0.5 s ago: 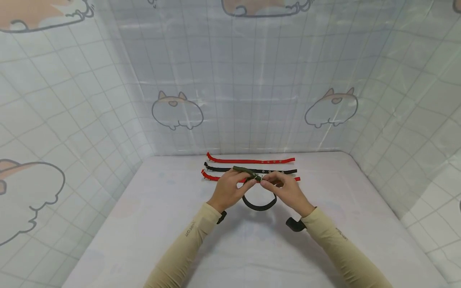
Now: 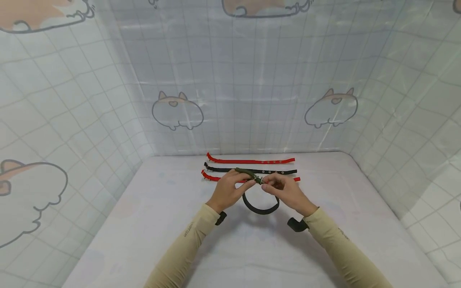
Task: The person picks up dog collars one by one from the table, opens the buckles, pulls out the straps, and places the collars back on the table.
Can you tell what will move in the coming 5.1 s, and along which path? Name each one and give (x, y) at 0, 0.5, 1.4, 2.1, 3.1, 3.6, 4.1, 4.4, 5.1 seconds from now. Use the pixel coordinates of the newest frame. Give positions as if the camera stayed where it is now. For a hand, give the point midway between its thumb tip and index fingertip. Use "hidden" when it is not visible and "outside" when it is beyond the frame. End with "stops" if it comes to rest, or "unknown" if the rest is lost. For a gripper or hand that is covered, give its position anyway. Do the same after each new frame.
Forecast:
dark green dog collar: (261, 211) (261, 212) (260, 214) (261, 212) (258, 214) (259, 216) (259, 212) (261, 215) (256, 203)
left hand: (249, 184) (249, 186) (250, 185) (250, 186) (249, 186) (249, 185) (249, 183) (251, 185) (236, 175)
right hand: (257, 186) (257, 187) (257, 187) (257, 187) (256, 187) (257, 187) (257, 185) (256, 187) (266, 176)

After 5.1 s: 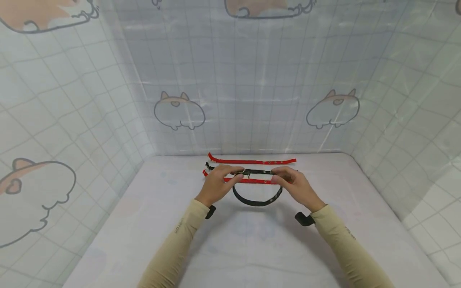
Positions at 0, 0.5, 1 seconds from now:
dark green dog collar: (256, 203) (254, 193) (255, 192)
left hand: (237, 175) (228, 169) (219, 171)
right hand: (267, 177) (276, 174) (286, 177)

